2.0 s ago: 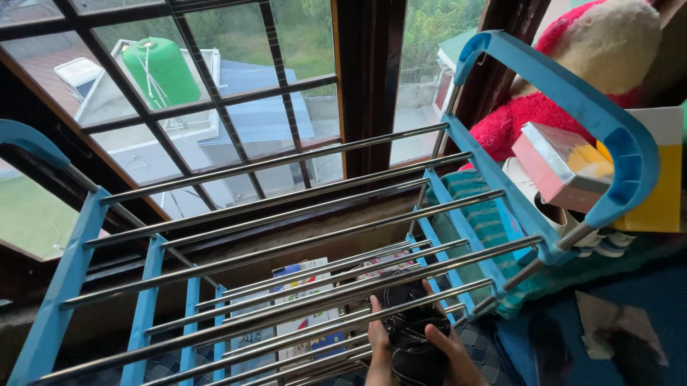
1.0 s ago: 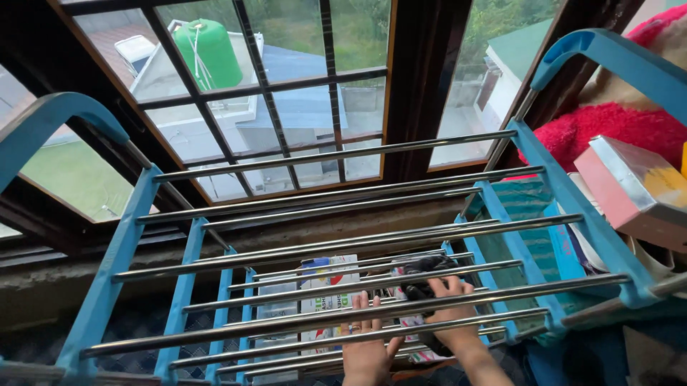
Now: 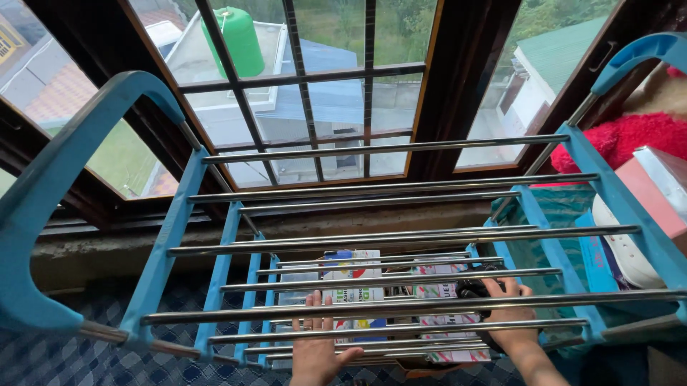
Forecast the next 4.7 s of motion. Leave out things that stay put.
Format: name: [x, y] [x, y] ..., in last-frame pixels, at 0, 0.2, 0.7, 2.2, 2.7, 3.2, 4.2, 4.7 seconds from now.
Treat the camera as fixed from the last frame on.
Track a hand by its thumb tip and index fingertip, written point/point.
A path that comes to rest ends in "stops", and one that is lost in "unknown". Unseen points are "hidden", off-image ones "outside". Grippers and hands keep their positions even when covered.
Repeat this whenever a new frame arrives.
black cloth: [483, 300] [428, 300] [383, 302] [298, 315] [329, 310] [318, 314] [331, 309] [308, 316]
left hand: [363, 352]/[327, 297] [363, 352]/[327, 297] [361, 352]/[326, 300] [308, 359]/[265, 327] [307, 359]/[272, 328] [306, 358]/[272, 335] [307, 359]/[272, 339] [302, 354]/[273, 327]
right hand: [483, 308]/[479, 280] [430, 310]/[425, 283] [390, 316]/[379, 285] [304, 321]/[295, 294] [345, 324]/[323, 302] [328, 324]/[316, 300] [342, 327]/[329, 298] [318, 341]/[303, 301]

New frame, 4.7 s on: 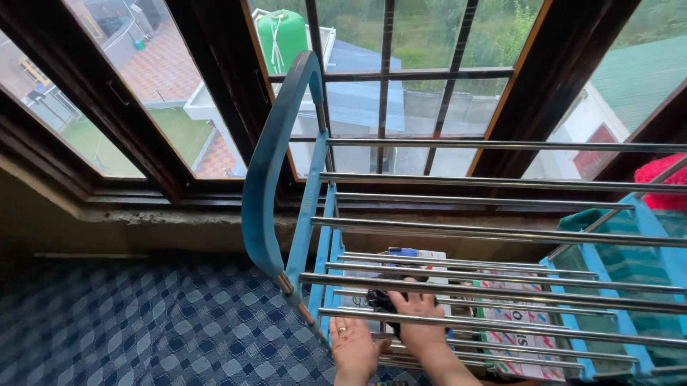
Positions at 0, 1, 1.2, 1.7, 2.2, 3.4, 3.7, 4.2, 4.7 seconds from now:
black cloth: [393, 302] [520, 306] [522, 304] [454, 296] [536, 309] [526, 311] [581, 316] [513, 308] [577, 321]
left hand: [381, 339]/[353, 310] [459, 349]/[437, 326] [458, 348]/[435, 323] [447, 350]/[429, 321] [493, 350]/[464, 335] [514, 352]/[497, 328] [517, 351]/[496, 324] [511, 353]/[493, 324] [514, 348]/[495, 323]
right hand: [401, 327]/[388, 288] [535, 326]/[512, 287] [531, 324]/[514, 288] [467, 314]/[450, 284] [548, 328]/[530, 289] [537, 322]/[522, 299] [583, 324]/[570, 297] [528, 322]/[510, 296] [590, 340]/[577, 301]

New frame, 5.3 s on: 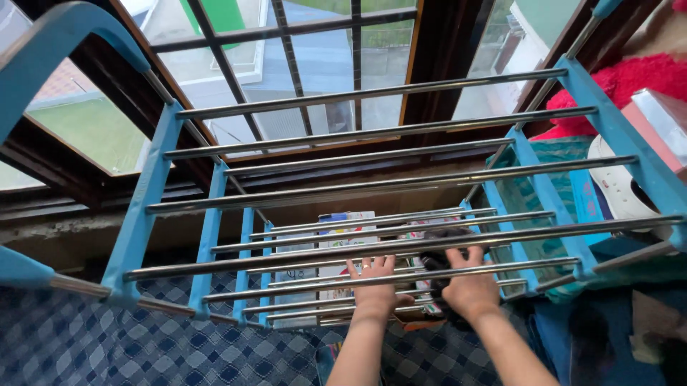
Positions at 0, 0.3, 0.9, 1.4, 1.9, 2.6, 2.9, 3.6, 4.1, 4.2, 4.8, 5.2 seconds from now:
black cloth: [447, 263] [415, 276] [416, 280] [413, 329] [467, 302] [496, 221] [422, 235] [404, 246] [498, 240] [476, 236] [511, 232] [405, 241]
left hand: [408, 300]/[391, 253] [392, 290]/[388, 254] [387, 287]/[389, 253] [378, 333]/[375, 289] [413, 338]/[411, 280] [418, 279]/[387, 220] [414, 284]/[386, 225] [406, 285]/[378, 227] [422, 288]/[381, 222] [421, 288]/[380, 222] [418, 288]/[376, 220] [409, 286]/[372, 224]
right hand: [452, 286]/[446, 248] [427, 292]/[417, 255] [419, 288]/[423, 249] [413, 330]/[410, 308] [474, 300]/[496, 265] [475, 227]/[502, 192] [416, 254]/[425, 213] [400, 257]/[409, 221] [487, 236]/[505, 209] [466, 242]/[481, 212] [505, 242]/[518, 206] [407, 260]/[414, 221]

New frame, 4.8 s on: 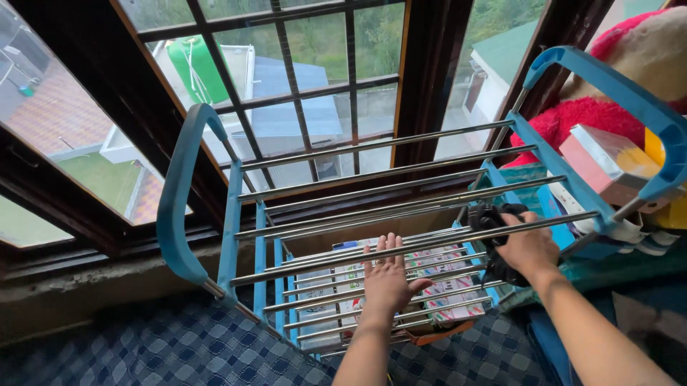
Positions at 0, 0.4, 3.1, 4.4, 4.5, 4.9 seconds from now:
black cloth: [496, 236] [419, 248] [370, 267] stops
right hand: [492, 243]/[498, 216] [422, 263]/[424, 233] [359, 275]/[366, 244] [363, 280]/[367, 248] stops

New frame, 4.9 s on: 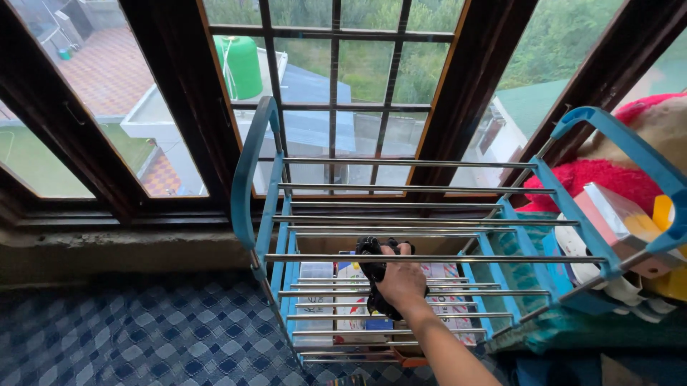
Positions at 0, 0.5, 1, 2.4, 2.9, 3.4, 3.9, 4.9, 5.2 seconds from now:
black cloth: [381, 271] [382, 267] [382, 262] [403, 252] [341, 253] [437, 249] [468, 257] [508, 198] [487, 201]
right hand: [376, 278]/[383, 248] [374, 270]/[379, 242] [379, 266]/[384, 241] [395, 258]/[410, 234] [342, 260]/[343, 232] [429, 254]/[443, 233] [463, 264]/[472, 241] [496, 207]/[517, 192] [479, 208]/[495, 193]

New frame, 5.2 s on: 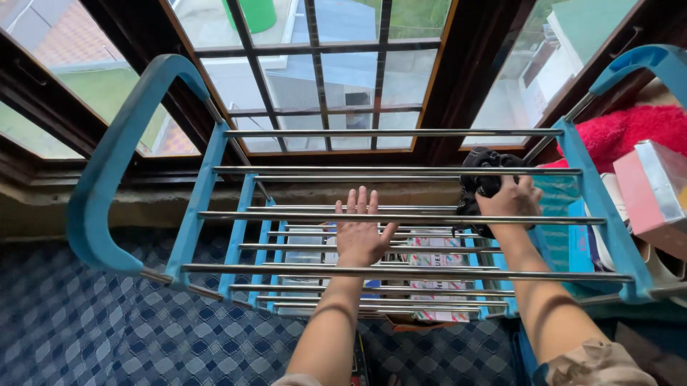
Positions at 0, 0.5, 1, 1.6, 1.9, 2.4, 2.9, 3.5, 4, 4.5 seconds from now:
black cloth: [488, 184] [385, 182] [486, 190] [332, 184] [342, 189] [353, 189] [269, 164] [434, 171] [450, 172] [303, 165]
left hand: [395, 225]/[373, 191] [389, 231]/[369, 196] [366, 223]/[350, 190] [331, 203]/[310, 182] [329, 201]/[308, 184] [306, 199]/[293, 187] [272, 184]/[252, 152] [445, 187]/[444, 164] [459, 191]/[459, 166] [306, 184]/[303, 160]
right hand: [476, 193]/[500, 173] [381, 197]/[386, 179] [484, 203]/[502, 180] [344, 191]/[341, 176] [346, 202]/[350, 181] [347, 200]/[361, 177] [280, 189]/[275, 167] [447, 190]/[449, 175] [458, 191]/[460, 175] [311, 186]/[310, 168]

